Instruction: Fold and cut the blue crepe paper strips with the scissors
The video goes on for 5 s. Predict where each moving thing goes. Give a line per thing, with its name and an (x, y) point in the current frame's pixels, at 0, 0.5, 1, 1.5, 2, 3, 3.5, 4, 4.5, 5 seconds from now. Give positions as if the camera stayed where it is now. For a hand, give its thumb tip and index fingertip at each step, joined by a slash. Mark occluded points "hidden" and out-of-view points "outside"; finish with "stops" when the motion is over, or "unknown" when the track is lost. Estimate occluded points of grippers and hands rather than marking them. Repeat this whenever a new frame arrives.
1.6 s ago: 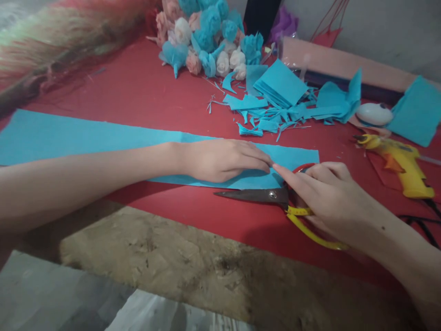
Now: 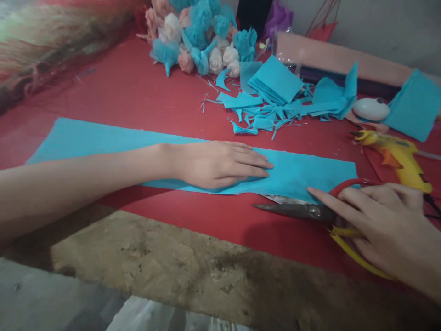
long blue crepe paper strip: (220, 169) (219, 168) (217, 168) (223, 169) (218, 169) (218, 168) (225, 170) (254, 181) stops
scissors with red and yellow handles: (327, 215) (328, 214) (304, 208) (306, 211) (310, 214) (282, 210) (294, 213) (328, 227) (303, 216) (302, 220)
right hand: (340, 215)/(311, 193) (338, 214)/(313, 192) (328, 204)/(291, 184) (322, 207)/(294, 195) (318, 216)/(297, 190) (301, 203)/(275, 191) (313, 209)/(284, 195) (342, 229)/(315, 201) (321, 216)/(290, 191) (318, 212)/(291, 201)

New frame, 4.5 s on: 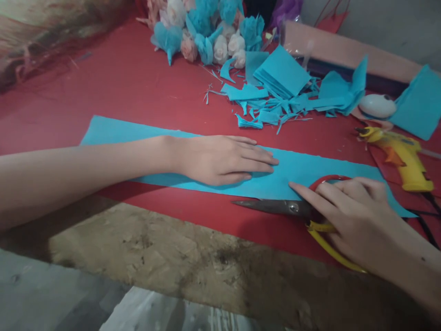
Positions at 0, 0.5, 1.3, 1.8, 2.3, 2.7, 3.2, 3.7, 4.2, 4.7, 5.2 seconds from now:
long blue crepe paper strip: (258, 176) (259, 175) (259, 176) (260, 176) (266, 176) (272, 178) (272, 178) (271, 179) (270, 178) (271, 178) (274, 179)
scissors with red and yellow handles: (306, 211) (305, 215) (287, 206) (285, 210) (295, 218) (320, 225) (299, 217) (297, 220) (289, 216) (275, 218) (274, 219)
left hand: (251, 181)/(275, 176) (250, 180)/(274, 176) (249, 179)/(273, 175) (251, 178)/(273, 173) (251, 177)/(278, 174) (232, 183)/(260, 179) stops
right hand: (323, 211)/(294, 186) (321, 208)/(294, 196) (298, 209)/(278, 184) (303, 206)/(277, 190) (313, 210)/(282, 198) (332, 224)/(302, 198) (311, 217)/(284, 191) (315, 210)/(284, 200) (301, 219)/(281, 190) (292, 208)/(268, 195) (288, 213)/(265, 199)

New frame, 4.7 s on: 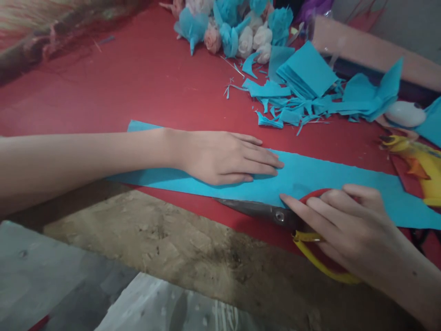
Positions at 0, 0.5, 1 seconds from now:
right hand: (311, 212)/(284, 196) (306, 217)/(281, 200) (301, 215)/(279, 197)

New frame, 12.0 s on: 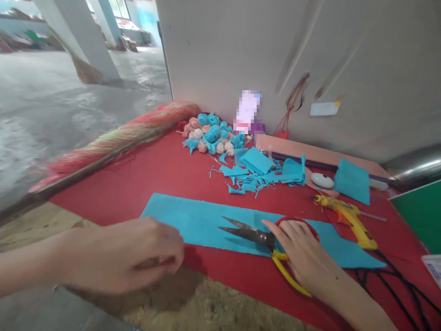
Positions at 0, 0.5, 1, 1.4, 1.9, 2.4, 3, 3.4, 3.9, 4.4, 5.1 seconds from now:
long blue crepe paper strip: (258, 225) (258, 232) (256, 232) (256, 233) (255, 232) (255, 230) (253, 226) (251, 222) (251, 226) stops
scissors with red and yellow handles: (270, 242) (285, 286) (285, 285) (284, 285) (288, 286) (285, 280) (254, 264) (241, 257) (237, 259) (241, 261) (226, 263)
left hand: (180, 280)/(196, 258) (227, 243)/(242, 225) (228, 238)/(241, 228) (228, 238)/(242, 227) (228, 247)/(235, 238) (228, 241)/(228, 246) (205, 225)/(220, 226) (206, 224)/(220, 227) (206, 225)/(220, 228) (205, 222)/(220, 228) (207, 226)/(221, 230)
right hand: (292, 250)/(264, 224) (306, 295)/(273, 269) (313, 300)/(277, 271) (309, 297)/(275, 269) (311, 300)/(281, 270) (304, 293)/(278, 263) (272, 271)/(254, 247) (257, 260)/(241, 241) (256, 255)/(235, 244) (256, 267)/(240, 244) (240, 259)/(220, 245)

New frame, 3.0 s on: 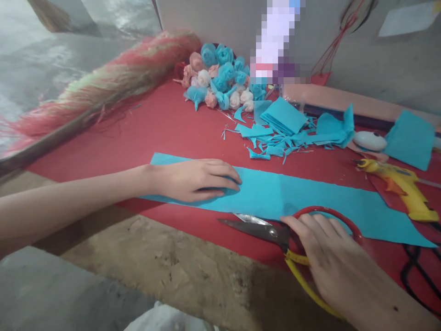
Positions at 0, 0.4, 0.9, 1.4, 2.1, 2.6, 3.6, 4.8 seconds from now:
long blue crepe paper strip: (280, 196) (279, 191) (278, 195) (275, 192) (274, 194) (305, 203) (306, 198) (307, 199)
scissors with red and yellow handles: (284, 236) (268, 229) (265, 232) (267, 232) (252, 237) (288, 251) (284, 244) (270, 244)
left hand: (223, 195)/(240, 195) (224, 194)/(241, 197) (225, 195)/(241, 198) (224, 192)/(241, 198) (227, 196)/(243, 200) (220, 201)/(242, 201) (223, 206)/(244, 201) (221, 205)/(243, 201)
right hand: (307, 245)/(284, 219) (289, 233)/(268, 213) (291, 229)/(262, 217) (285, 239)/(265, 216) (269, 233)/(243, 217) (312, 252)/(274, 225) (304, 249)/(271, 214) (288, 248)/(260, 215)

